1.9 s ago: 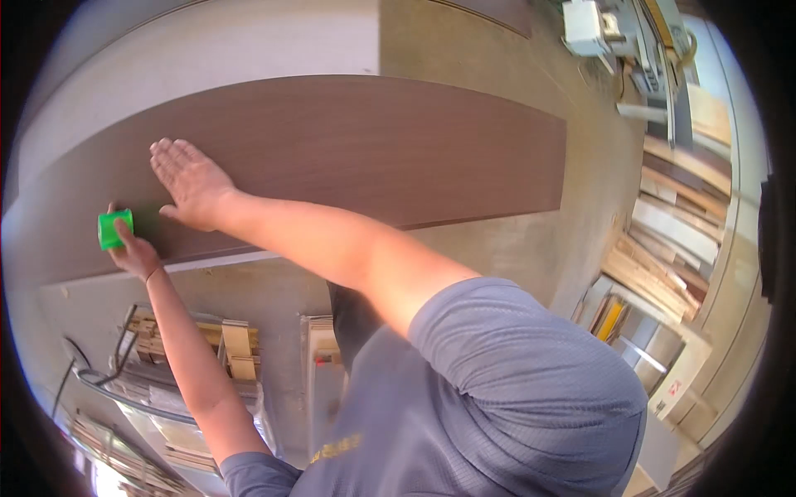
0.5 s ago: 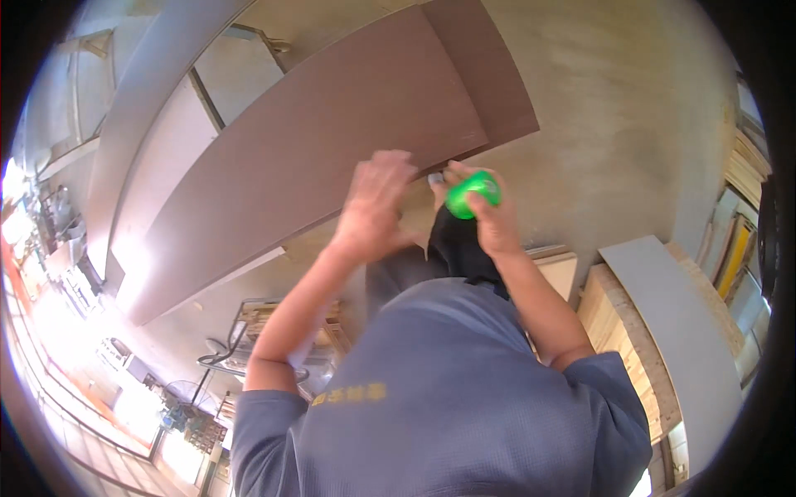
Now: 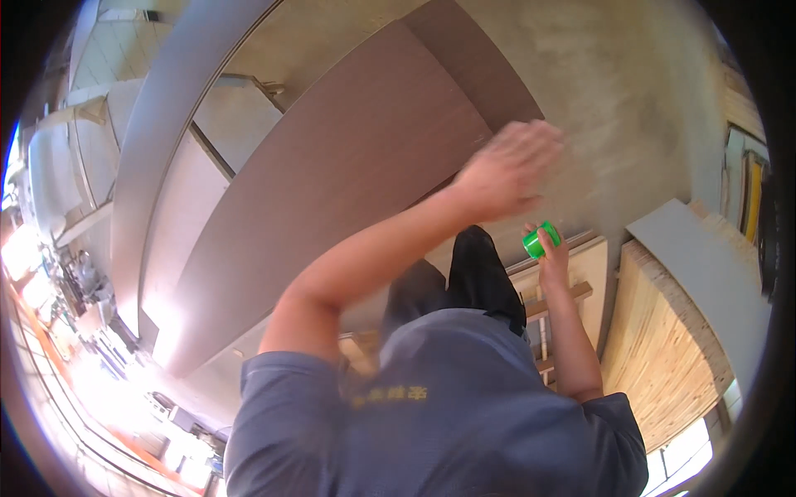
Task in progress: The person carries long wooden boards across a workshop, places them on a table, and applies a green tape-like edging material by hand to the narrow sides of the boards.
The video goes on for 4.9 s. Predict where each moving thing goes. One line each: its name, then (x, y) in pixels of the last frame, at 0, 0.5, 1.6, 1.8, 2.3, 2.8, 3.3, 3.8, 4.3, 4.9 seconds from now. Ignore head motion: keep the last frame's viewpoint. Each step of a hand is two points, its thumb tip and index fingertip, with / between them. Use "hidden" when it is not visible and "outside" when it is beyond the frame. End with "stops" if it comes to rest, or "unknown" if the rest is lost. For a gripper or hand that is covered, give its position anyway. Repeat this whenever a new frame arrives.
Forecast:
green roll of clear wrapping film: (541, 241) (437, 239) (409, 250) (402, 254) (402, 256) (405, 254) (408, 254) (455, 259) (249, 257) (253, 245)
long brown board with one white face: (255, 230) (247, 220) (260, 220) (259, 219) (268, 218) (266, 223) (233, 285) stops
left hand: (539, 203)/(557, 150) (431, 127)/(437, 97) (439, 153)/(455, 123) (444, 174)/(461, 148) (447, 179)/(464, 149) (444, 187)/(456, 156) (452, 184)/(470, 154) (428, 295)/(427, 233) (262, 248)/(245, 253) (268, 236)/(250, 245)
right hand: (539, 230)/(537, 224) (426, 244)/(441, 216) (409, 258)/(416, 228) (404, 260)/(411, 229) (399, 262)/(411, 235) (402, 258)/(412, 233) (408, 260)/(411, 227) (428, 277)/(446, 238) (344, 173)/(328, 126) (449, 111)/(453, 62)

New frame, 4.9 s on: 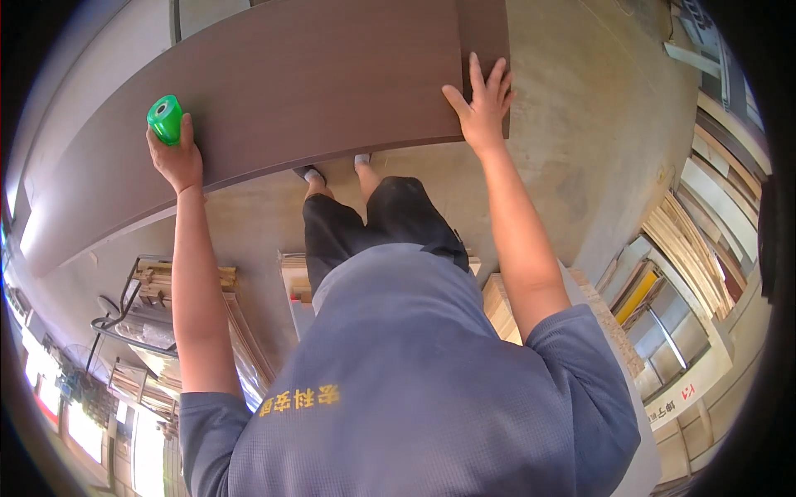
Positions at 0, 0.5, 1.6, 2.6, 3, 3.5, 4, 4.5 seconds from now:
green roll of clear wrapping film: (167, 119) (165, 120) (161, 116) (163, 115) (168, 100) (162, 112) (192, 177) (211, 260)
left hand: (189, 115)/(163, 118) (188, 113)/(163, 119) (184, 109)/(156, 112) (187, 109)/(158, 112) (189, 97)/(165, 99) (184, 110)/(157, 111) (174, 186)/(192, 169) (223, 264)/(212, 257)
right hand: (442, 90)/(472, 56) (445, 74)/(490, 43) (435, 120)/(482, 59) (434, 90)/(474, 55) (520, 124)/(544, 119) (481, 135)/(496, 113) (414, 147)/(393, 132) (390, 28)/outside

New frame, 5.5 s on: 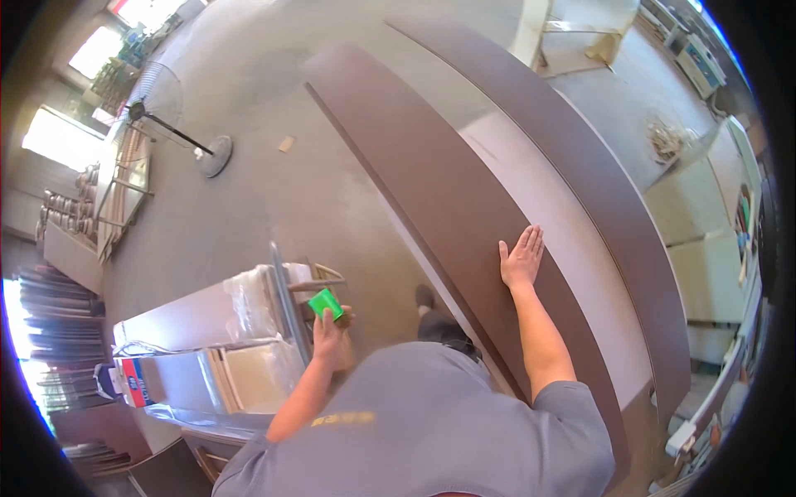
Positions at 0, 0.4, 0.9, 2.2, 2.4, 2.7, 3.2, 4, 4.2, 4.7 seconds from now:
green roll of clear wrapping film: (326, 306) (271, 181) (231, 120) (247, 46) (246, 41) (267, 60) (287, 161) (329, 102) (307, 93) (317, 84)
long brown board with one white face: (466, 211) (466, 211) (466, 211) (360, 88) (348, 74) (348, 74) (360, 87) (393, 78) (393, 78) (399, 93)
left hand: (326, 313)/(335, 304) (269, 183)/(285, 189) (227, 122)/(239, 125) (245, 46)/(252, 48) (247, 44)/(253, 46) (262, 67)/(270, 63) (317, 88)/(334, 76) (386, 34)/(397, 23) (418, 33)/(428, 22) (363, 80)/(373, 85)

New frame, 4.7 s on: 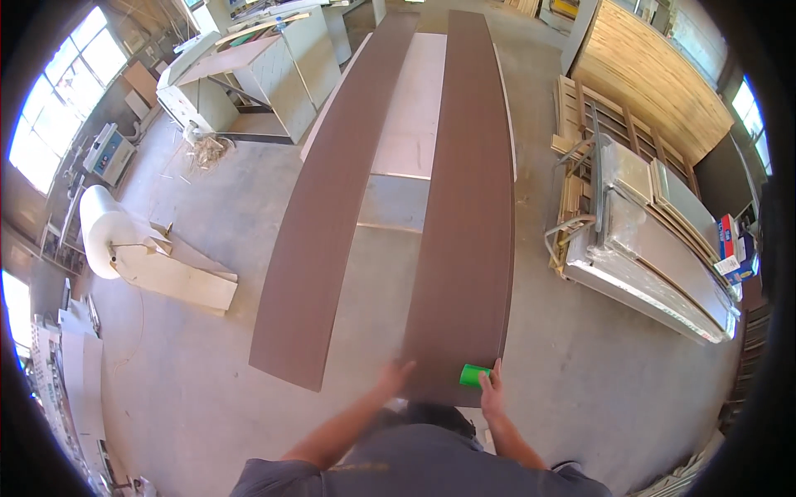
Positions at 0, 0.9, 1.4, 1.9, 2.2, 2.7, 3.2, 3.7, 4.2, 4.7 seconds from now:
green roll of clear wrapping film: (475, 376) (320, 356) (293, 346) (298, 351) (312, 357) (451, 310) (444, 313) stops
long brown board with one white face: (473, 168) (318, 167) (295, 208) (304, 202) (328, 179) (353, 152) (305, 167) (266, 202) (271, 256) (212, 258)
left hand: (411, 361)/(399, 358) (268, 326)/(263, 329) (257, 321)/(256, 324) (267, 326)/(266, 327) (274, 335)/(271, 330) (266, 325)/(265, 333) (252, 319)/(256, 328) (238, 379)/(241, 378) (280, 431)/(287, 420) (255, 404)/(260, 386)
right hand: (485, 373)/(480, 370) (334, 354)/(333, 352) (301, 342)/(313, 345) (306, 349)/(317, 350) (322, 353)/(337, 354) (446, 310)/(472, 304) (300, 347)/(333, 341) (285, 404)/(318, 405) (323, 450)/(334, 449) (245, 432)/(264, 418)

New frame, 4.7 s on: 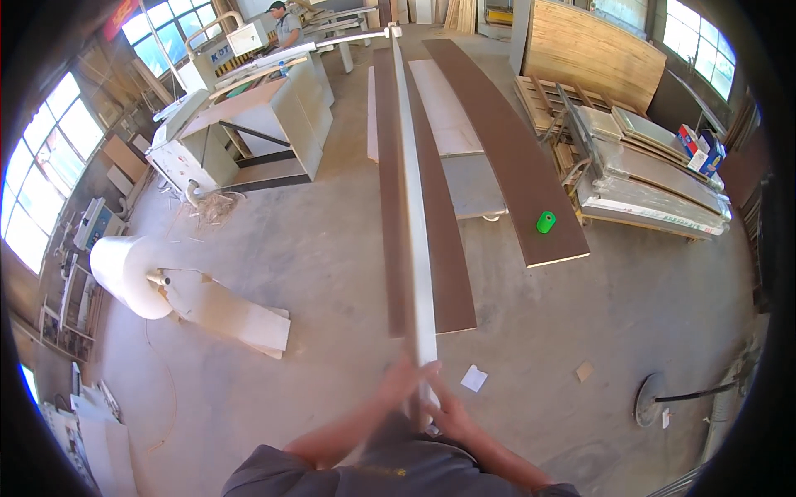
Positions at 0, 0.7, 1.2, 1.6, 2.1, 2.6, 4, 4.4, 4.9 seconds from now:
green roll of clear wrapping film: (546, 222) (546, 222) (546, 222) (546, 222) (546, 222) (539, 222) (403, 331) (406, 321) (402, 311)
long brown board with one white face: (409, 174) (376, 155) (395, 157) (416, 182) (426, 218) (419, 183) (395, 157) stops
left hand: (425, 365)/(419, 349) (363, 340)/(362, 341) (389, 301)/(376, 297) (395, 312)/(383, 305) (393, 316)/(385, 311) (386, 319)/(375, 316) (377, 321)/(401, 318) (389, 321)/(426, 315) (385, 329)/(397, 320)
right hand: (428, 400)/(445, 372) (436, 379)/(439, 382) (462, 305)/(481, 290) (457, 312)/(469, 296) (464, 312)/(477, 298) (535, 229)/(544, 217) (404, 355)/(399, 306) (405, 342)/(404, 302) (400, 344)/(418, 291)

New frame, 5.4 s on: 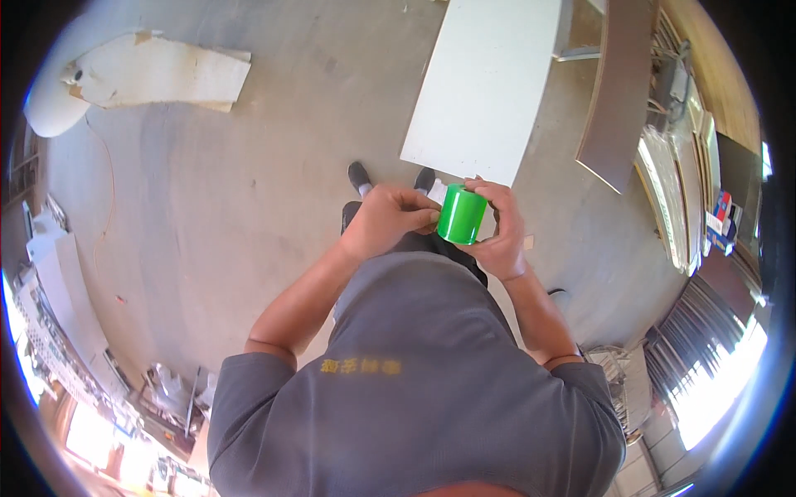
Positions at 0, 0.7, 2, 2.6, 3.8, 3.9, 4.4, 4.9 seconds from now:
green roll of clear wrapping film: (461, 215) hidden (372, 127) hidden (446, 170) (474, 181) (419, 153) (373, 132)
left hand: (437, 212)/(437, 214) (399, 155)/(401, 157) (412, 164)/(399, 136) (404, 156)/(402, 139) (426, 127)/(416, 113) (427, 127)/(416, 113) (420, 145)/(423, 147) (405, 143)/(399, 130)
right hand: (449, 231)/(476, 188) (500, 176)/(497, 168) (399, 161)/(409, 119) (499, 190)/(506, 169) (479, 203)/(494, 153) (497, 209)/(514, 162) (437, 179)/(440, 160) (405, 163)/(404, 124)

